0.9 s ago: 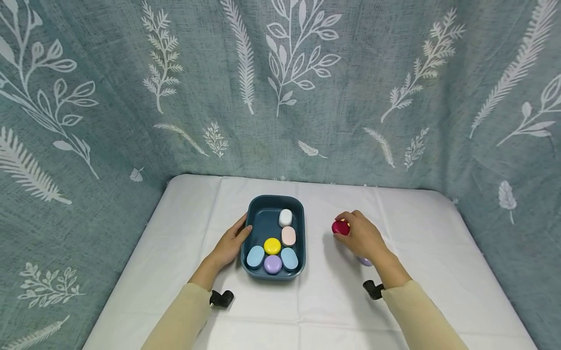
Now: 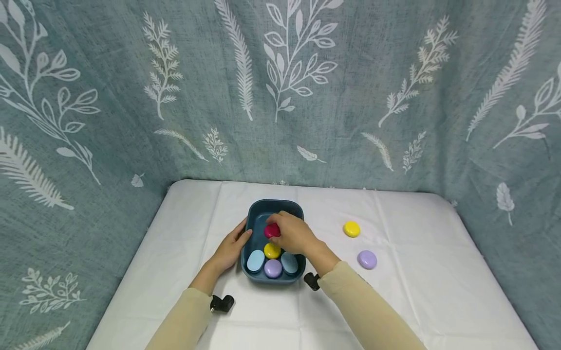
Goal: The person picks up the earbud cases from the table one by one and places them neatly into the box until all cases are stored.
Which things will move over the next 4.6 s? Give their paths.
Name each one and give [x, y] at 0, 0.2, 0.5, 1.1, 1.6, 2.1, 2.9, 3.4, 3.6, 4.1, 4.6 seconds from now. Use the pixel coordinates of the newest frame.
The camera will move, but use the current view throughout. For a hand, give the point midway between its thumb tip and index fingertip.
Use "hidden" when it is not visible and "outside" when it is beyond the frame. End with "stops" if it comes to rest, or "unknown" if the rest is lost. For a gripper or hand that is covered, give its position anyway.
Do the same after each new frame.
red round earbud case: [272, 231] [264, 234] [261, 240] stops
yellow round earbud case: [352, 228] [352, 228] [352, 228] [352, 228] [352, 228] [350, 228] [349, 227] [338, 219] [329, 215] [295, 215] [277, 232]
right hand: [275, 229] [267, 232] [265, 237] [265, 237] [280, 224] [323, 209] [352, 224] [339, 217] [330, 213] [297, 216] [280, 229]

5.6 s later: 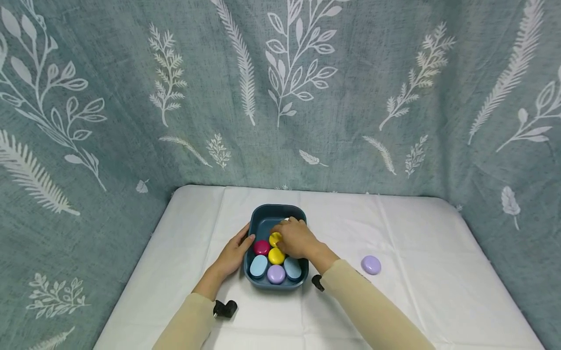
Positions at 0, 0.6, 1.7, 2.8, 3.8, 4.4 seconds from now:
purple round earbud case: [371, 264] [371, 264] [369, 261] [331, 233] [273, 228] [271, 229]
right hand: [280, 235] [299, 225] [367, 257] [330, 231] [276, 225] [277, 229]

